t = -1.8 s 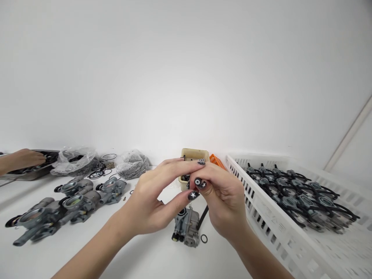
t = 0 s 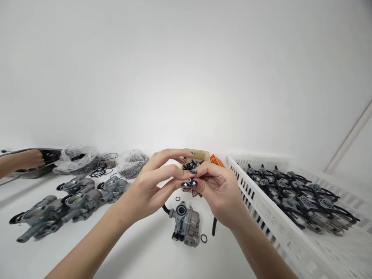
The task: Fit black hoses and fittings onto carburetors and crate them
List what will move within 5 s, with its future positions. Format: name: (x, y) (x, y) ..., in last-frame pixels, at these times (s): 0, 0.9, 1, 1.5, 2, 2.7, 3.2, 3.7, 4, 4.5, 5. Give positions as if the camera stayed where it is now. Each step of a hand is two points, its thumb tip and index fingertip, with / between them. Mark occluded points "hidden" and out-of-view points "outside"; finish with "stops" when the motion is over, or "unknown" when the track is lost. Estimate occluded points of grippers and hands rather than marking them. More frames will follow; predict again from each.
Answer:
black rubber hose: (207, 186) (211, 184) (210, 184) (204, 179) (211, 181) (209, 181) (209, 180) (207, 180) stops
left hand: (180, 177)/(189, 181) (175, 169)/(191, 174) (174, 169)/(189, 173) (178, 170)/(186, 168) (181, 173)/(196, 174) (181, 175)/(196, 180) (181, 175)/(196, 182) (182, 176)/(196, 172) (187, 180)/(191, 174) (192, 180)/(195, 168) (192, 180)/(190, 167)
right hand: (191, 179)/(192, 183) (196, 181)/(186, 177) (195, 181)/(184, 177) (196, 179)/(186, 177) (207, 187)/(196, 185) (204, 187)/(192, 185) (203, 187)/(190, 182) (200, 183)/(189, 177) (198, 178)/(189, 175) (196, 179)/(188, 175) (198, 177)/(187, 178)

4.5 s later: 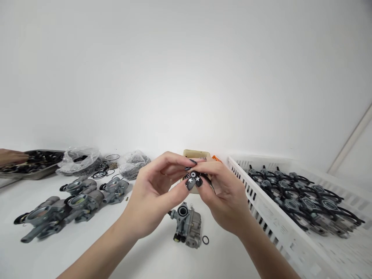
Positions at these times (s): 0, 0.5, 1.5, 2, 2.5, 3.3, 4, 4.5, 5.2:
black rubber hose: (206, 178) (205, 178) (203, 179) (202, 179) (205, 182) (196, 169) (206, 198) (203, 200) (203, 200)
left hand: (193, 179)/(196, 167) (193, 179)/(191, 167) (192, 171)/(189, 164) (191, 171)/(190, 164) (192, 173)/(192, 168) (193, 171)/(193, 163) (191, 171)/(199, 161) stops

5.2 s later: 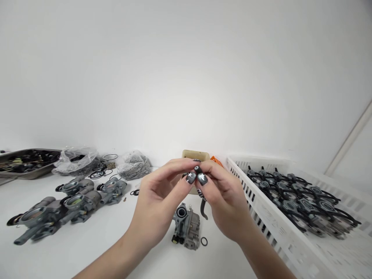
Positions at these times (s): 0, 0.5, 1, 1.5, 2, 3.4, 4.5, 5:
black rubber hose: (203, 203) (208, 200) (212, 209) (203, 203) (202, 209) (206, 208) (189, 179) (188, 179)
left hand: (193, 174)/(200, 165) (198, 180)/(203, 168) (199, 181)/(203, 173) (190, 173)/(198, 165) (187, 172)/(197, 165) (191, 178)/(198, 169) (192, 183)/(185, 179) (190, 183)/(185, 179)
right hand: (196, 177)/(188, 181) (202, 179)/(200, 188) (203, 180)/(203, 190) (196, 177)/(187, 183) (194, 181)/(186, 183) (198, 180)/(189, 185) (189, 183)/(178, 193) (189, 183)/(174, 189)

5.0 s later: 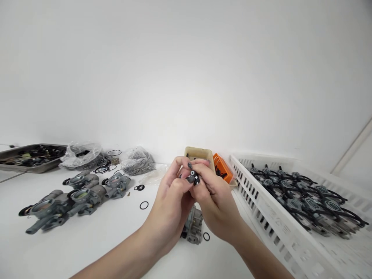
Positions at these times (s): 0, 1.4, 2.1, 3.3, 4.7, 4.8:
black rubber hose: (193, 174) (206, 193) (211, 176) (219, 181) (214, 187) (214, 187)
left hand: (196, 179)/(191, 175) (199, 170)/(206, 168) (192, 168)/(199, 158) (202, 171)/(205, 162) (202, 181)/(198, 170) (202, 180)/(199, 170)
right hand: (193, 179)/(179, 185) (200, 175)/(186, 174) (200, 171)/(193, 169) (203, 176)/(197, 172) (200, 180)/(196, 182) (201, 181)/(196, 182)

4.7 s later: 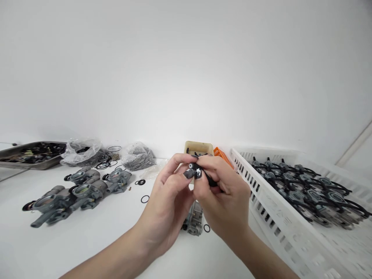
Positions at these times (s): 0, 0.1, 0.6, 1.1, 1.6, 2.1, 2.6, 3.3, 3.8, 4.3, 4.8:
black rubber hose: (210, 181) (211, 181) (209, 202) (198, 197) (205, 196) (208, 195) (207, 195) (207, 189) (198, 167) stops
left hand: (198, 175)/(194, 164) (198, 174)/(194, 163) (191, 157)/(197, 144) (192, 157)/(197, 151) (190, 157)/(194, 149) (191, 159)/(197, 155) (197, 159)/(203, 155) (198, 163)/(198, 154) (196, 165)/(193, 162) (195, 171)/(189, 163) (194, 171)/(189, 164)
right hand: (197, 174)/(191, 176) (197, 174)/(191, 176) (198, 161)/(193, 166) (195, 158)/(189, 170) (199, 166)/(206, 183) (203, 169)/(202, 182) (201, 169)/(196, 179) (198, 169)/(190, 177) (194, 173)/(184, 177) stops

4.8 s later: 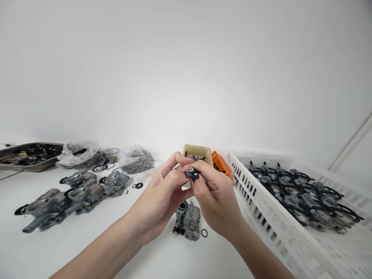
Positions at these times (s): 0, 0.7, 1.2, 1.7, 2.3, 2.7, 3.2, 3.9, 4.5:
black rubber hose: (195, 174) (201, 205) (200, 199) (212, 174) (211, 174) (205, 178) (194, 172) (191, 177) (204, 185)
left hand: (193, 175)/(188, 169) (199, 171)/(207, 160) (188, 162)/(191, 160) (189, 162)/(197, 162) (183, 166)/(197, 162) (181, 163)/(191, 163) (180, 165)/(190, 165) (175, 171)/(186, 174) (180, 174)/(182, 185)
right hand: (192, 178)/(181, 182) (199, 175)/(188, 182) (192, 170)/(184, 167) (198, 172)/(190, 173) (198, 175)/(187, 172) (191, 179)/(183, 179) (199, 173)/(188, 185) (197, 178)/(189, 191) (187, 179)/(194, 198)

